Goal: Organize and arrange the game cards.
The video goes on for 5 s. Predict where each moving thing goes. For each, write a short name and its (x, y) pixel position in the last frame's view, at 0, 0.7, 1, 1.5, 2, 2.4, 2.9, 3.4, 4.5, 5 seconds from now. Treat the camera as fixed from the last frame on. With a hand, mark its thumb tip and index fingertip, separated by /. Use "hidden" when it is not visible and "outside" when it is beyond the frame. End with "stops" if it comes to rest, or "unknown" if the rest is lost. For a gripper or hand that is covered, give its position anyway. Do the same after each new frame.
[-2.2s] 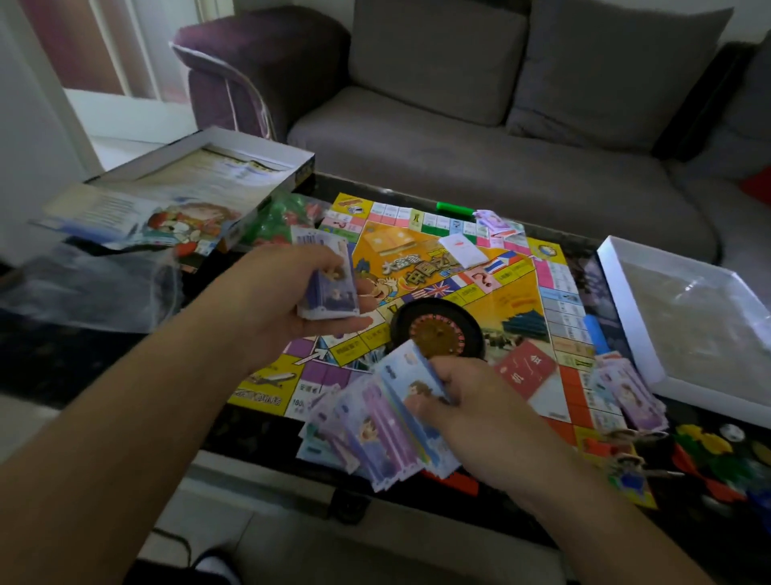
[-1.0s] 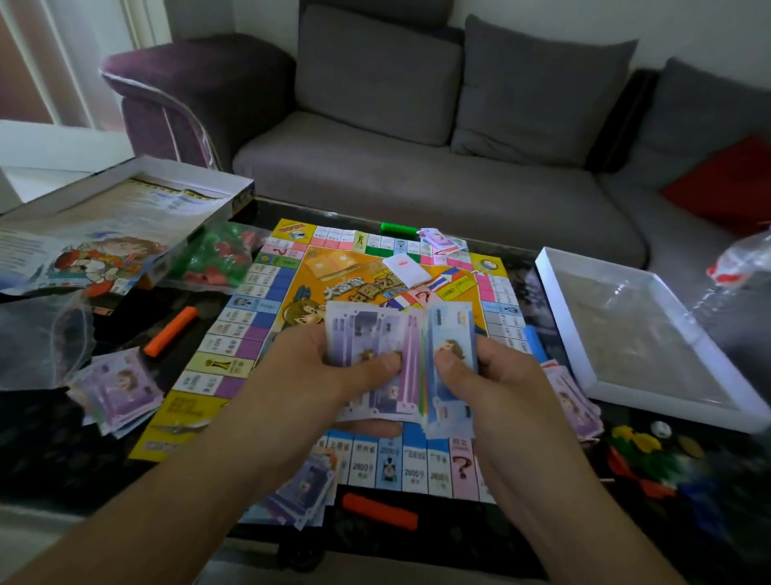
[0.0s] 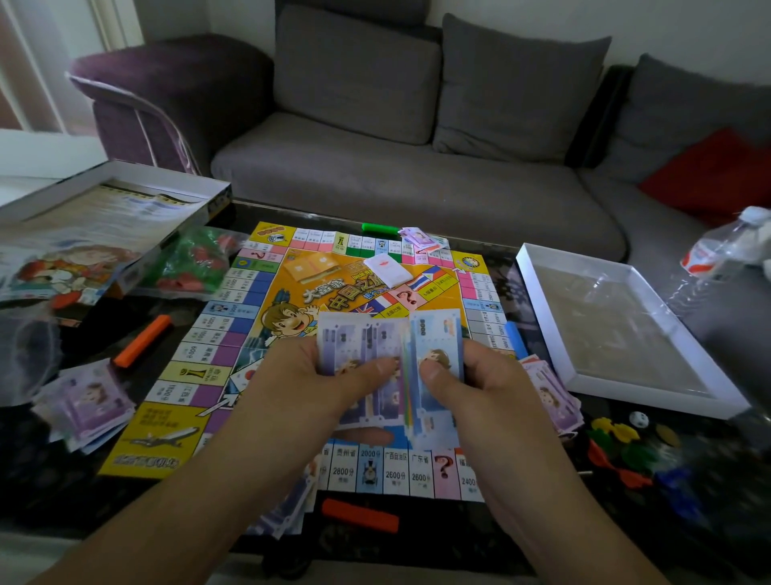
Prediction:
stack of purple and grey play money: (361, 368) (377, 369) (359, 364) (371, 374) (394, 371) (380, 369) (365, 365) (357, 365) (319, 333) (301, 307)
stack of blue play money: (435, 376) (575, 342) (592, 376) (600, 374) (474, 375) (452, 374) (447, 374) (439, 375) (442, 337) (442, 231)
left hand: (388, 366)/(396, 351) (401, 353)/(413, 350) (375, 347)/(387, 342) (381, 369)/(393, 363) (415, 376)/(430, 356) (389, 359)/(412, 360) (383, 361)/(390, 356) (381, 363)/(384, 355) (347, 319)/(351, 325) unknown
right hand: (426, 353)/(406, 341) (561, 328)/(540, 329) (580, 366)/(577, 378) (598, 366)/(598, 374) (463, 352)/(438, 345) (438, 343)/(420, 338) (434, 343)/(417, 336) (428, 348)/(406, 335) (424, 322)/(413, 327) (441, 231)/(446, 230)

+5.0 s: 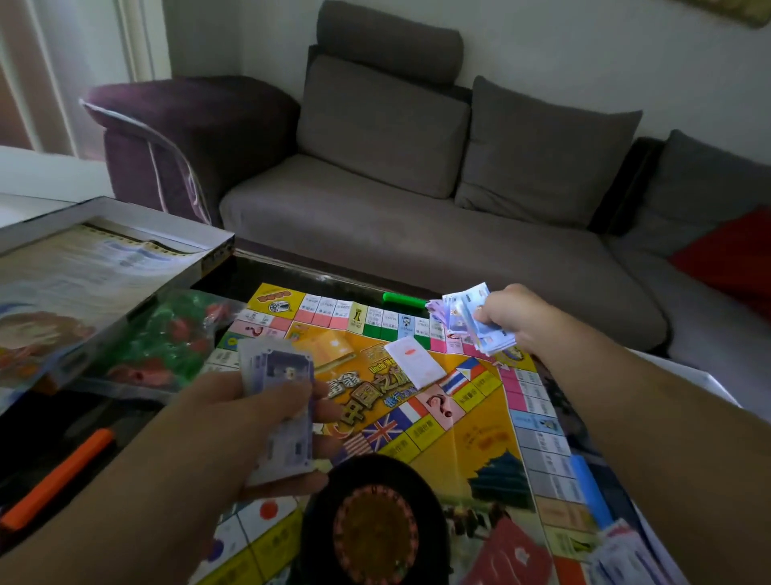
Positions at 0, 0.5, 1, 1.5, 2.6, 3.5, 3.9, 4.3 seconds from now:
stack of purple and grey play money: (301, 460) (286, 408) (349, 530) outside outside outside outside outside
stack of blue play money: (482, 318) (497, 329) outside outside outside outside outside outside
right hand: (482, 319)/(487, 318) (493, 332)/(496, 336) (448, 520)/(424, 515) outside outside (31, 565)/outside outside/(343, 498) outside/(449, 573)

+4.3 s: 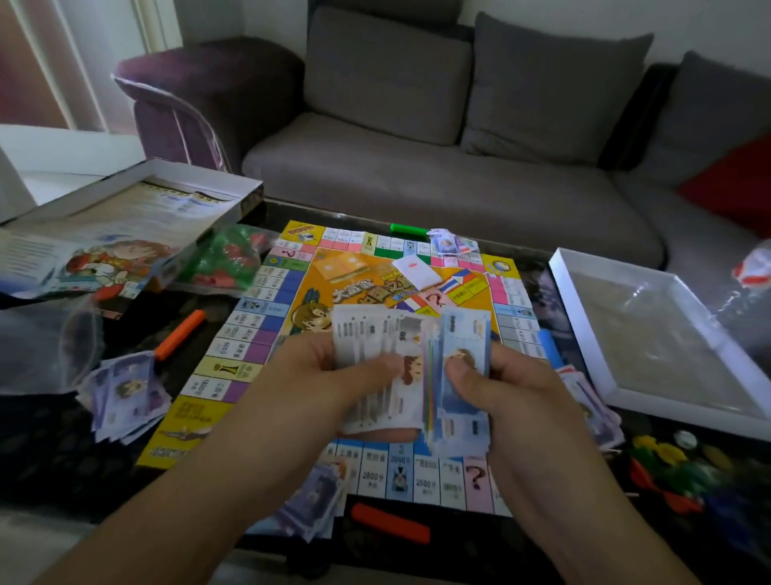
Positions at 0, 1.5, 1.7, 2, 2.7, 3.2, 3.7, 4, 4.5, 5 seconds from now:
stack of purple and grey play money: (379, 368) (270, 318) (275, 320) (282, 322) (266, 326) (295, 342) (374, 372) (394, 372) (442, 393) (446, 388)
stack of blue play money: (463, 379) (333, 443) (335, 441) (331, 443) (328, 442) (403, 381) (455, 373) (488, 379) (532, 406) (663, 356)
left hand: (396, 365)/(414, 361) (284, 314)/(293, 310) unknown
right hand: (445, 351)/(428, 332) (313, 424)/(313, 442) (323, 422)/(316, 439) (320, 425)/(312, 439) (316, 422)/(303, 431) (390, 369)/(381, 340) (441, 348)/(430, 323) (473, 355)/(458, 340) (511, 380)/(508, 367) (643, 341)/(627, 332)

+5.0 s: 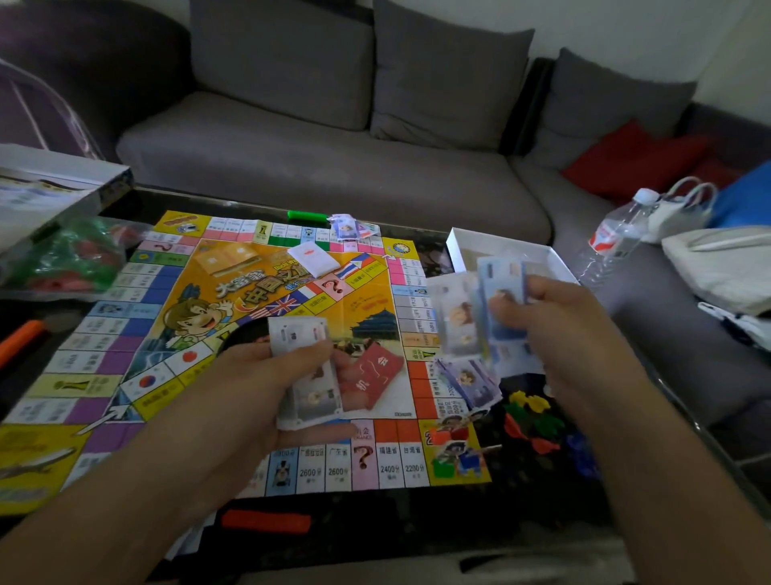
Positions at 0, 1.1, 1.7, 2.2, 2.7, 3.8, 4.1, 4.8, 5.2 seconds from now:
stack of purple and grey play money: (306, 372) (311, 366) (286, 358) (269, 355) (271, 361) (264, 358) (258, 354) (235, 334) (195, 252)
stack of blue play money: (508, 315) (415, 337) (359, 354) (351, 355) (342, 361) (346, 363) (349, 360) (365, 333) (379, 216)
left hand: (331, 348)/(345, 361) (333, 363)/(345, 351) (292, 335)/(313, 367) (287, 347)/(291, 341) (301, 355)/(310, 346) (279, 352)/(287, 358) (282, 349)/(278, 340) (253, 314)/(256, 315) (225, 238)/(223, 249)
right hand: (493, 303)/(480, 297) (405, 321)/(386, 306) (341, 330)/(323, 321) (337, 328)/(324, 316) (327, 341)/(309, 332) (330, 344)/(313, 326) (332, 344)/(318, 327) (349, 312)/(340, 307) (373, 213)/(381, 213)

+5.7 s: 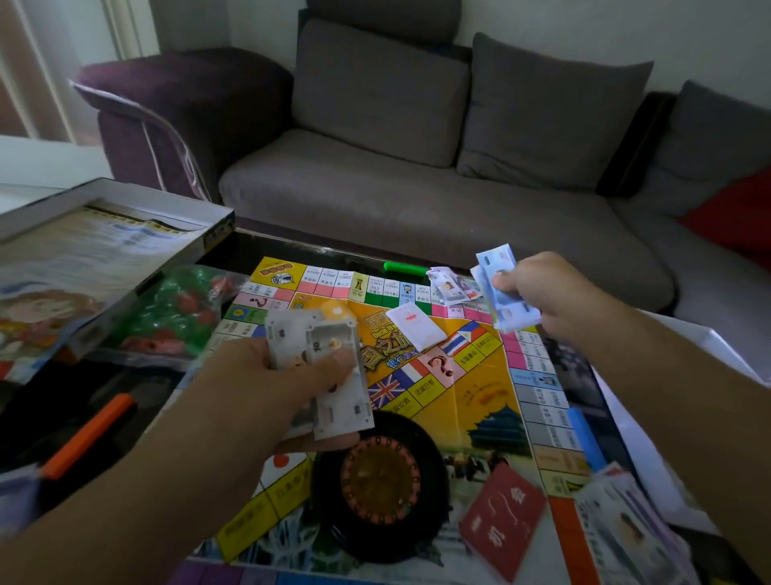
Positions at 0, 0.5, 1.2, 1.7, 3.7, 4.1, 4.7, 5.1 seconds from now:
stack of purple and grey play money: (323, 374) (378, 514) (335, 577) (264, 583) hidden hidden hidden hidden
stack of blue play money: (507, 288) (502, 554) (463, 568) (439, 581) hidden hidden hidden (296, 381)
left hand: (356, 375)/(350, 369) (421, 515)/(434, 501) (385, 577)/(395, 573) (302, 576)/outside unknown
right hand: (494, 285)/(499, 289) (469, 506)/(455, 531) (435, 534)/(425, 524) outside/(374, 530) unknown

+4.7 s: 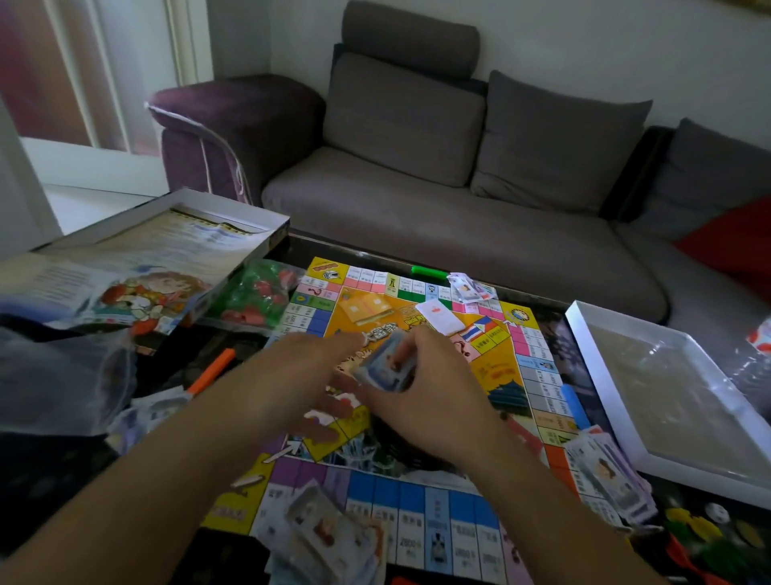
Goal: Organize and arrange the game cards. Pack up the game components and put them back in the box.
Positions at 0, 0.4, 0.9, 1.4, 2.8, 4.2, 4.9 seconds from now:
bunch of colorful plastic game tokens: (705, 544) (705, 544) (705, 544) (705, 544) (688, 541) outside outside

